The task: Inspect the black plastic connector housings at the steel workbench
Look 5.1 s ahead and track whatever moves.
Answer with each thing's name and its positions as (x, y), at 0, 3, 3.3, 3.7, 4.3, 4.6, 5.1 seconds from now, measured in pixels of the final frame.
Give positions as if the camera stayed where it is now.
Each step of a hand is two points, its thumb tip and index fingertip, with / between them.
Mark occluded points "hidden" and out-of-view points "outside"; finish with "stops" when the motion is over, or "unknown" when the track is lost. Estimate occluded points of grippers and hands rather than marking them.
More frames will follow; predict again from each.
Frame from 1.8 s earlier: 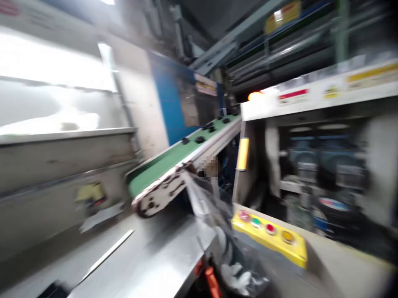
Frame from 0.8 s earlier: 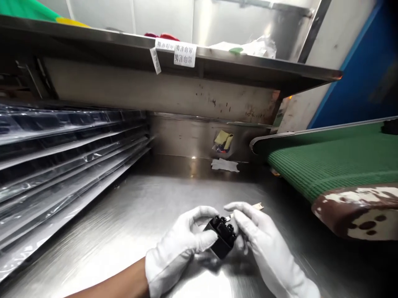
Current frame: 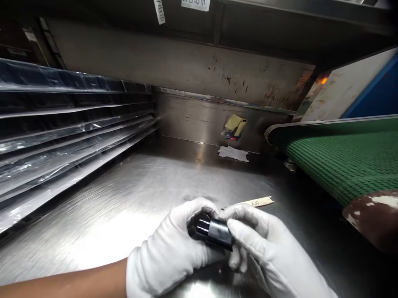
black plastic connector housing: (213, 232) (201, 192) (205, 188) (196, 190) (203, 186) stops
black plastic connector housing: hidden hidden hidden hidden (245, 253) (248, 246) (247, 245)
left hand: (242, 261)/(225, 228) (203, 202)/(203, 185) (211, 195)/(210, 182) (206, 205)/(203, 176) (248, 282)/(251, 241) (249, 277)/(246, 237) (242, 274)/(249, 231)

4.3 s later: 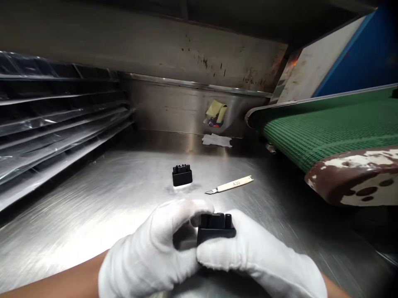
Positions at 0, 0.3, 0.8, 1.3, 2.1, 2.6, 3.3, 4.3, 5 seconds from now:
black plastic connector housing: (216, 229) (219, 222) (220, 222) (219, 228) (212, 233) (214, 235) (215, 236) (210, 234) (212, 233)
left hand: (220, 254)/(224, 218) (221, 249)/(221, 216) (217, 248)/(223, 210) (224, 290)/(225, 231) (219, 276)/(217, 230) (218, 270)/(215, 230) (214, 257)/(198, 237) (217, 290)/(223, 227) (216, 291)/(220, 218)
right hand: (201, 264)/(200, 256) (202, 246)/(192, 216) (206, 248)/(196, 220) (197, 260)/(186, 230) (196, 281)/(199, 252) (187, 273)/(193, 253) (195, 264)/(204, 250) (213, 241)/(215, 271) (225, 194)/(189, 234)

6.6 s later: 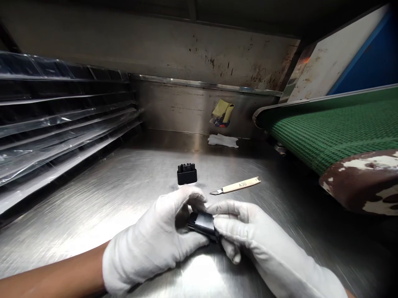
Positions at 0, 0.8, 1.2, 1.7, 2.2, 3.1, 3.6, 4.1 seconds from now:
black plastic connector housing: (203, 225) (201, 234) (199, 232) (201, 216) (200, 218) (200, 220) (201, 233) (201, 230)
left hand: (218, 236)/(208, 214) (216, 255)/(211, 241) (219, 246)/(210, 240) (223, 245)/(209, 201) (221, 255)/(211, 206) (217, 240)/(218, 217) (214, 282)/(223, 238) (217, 297)/(213, 215)
right hand: (211, 218)/(207, 218) (216, 211)/(205, 218) (206, 249)/(202, 215) (213, 241)/(205, 194) (207, 246)/(202, 199) (203, 242)/(202, 204) (215, 206)/(223, 242) (219, 206)/(220, 243)

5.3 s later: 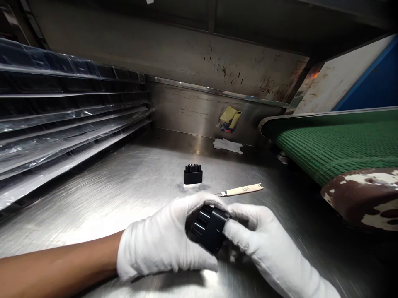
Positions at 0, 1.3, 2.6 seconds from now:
black plastic connector housing: (208, 228) (208, 225) (212, 217)
left hand: (227, 277)/(228, 218) (237, 256)/(227, 235) (226, 253)/(218, 202)
right hand: (214, 223)/(222, 239) (206, 231)/(211, 224) (216, 227)/(236, 222)

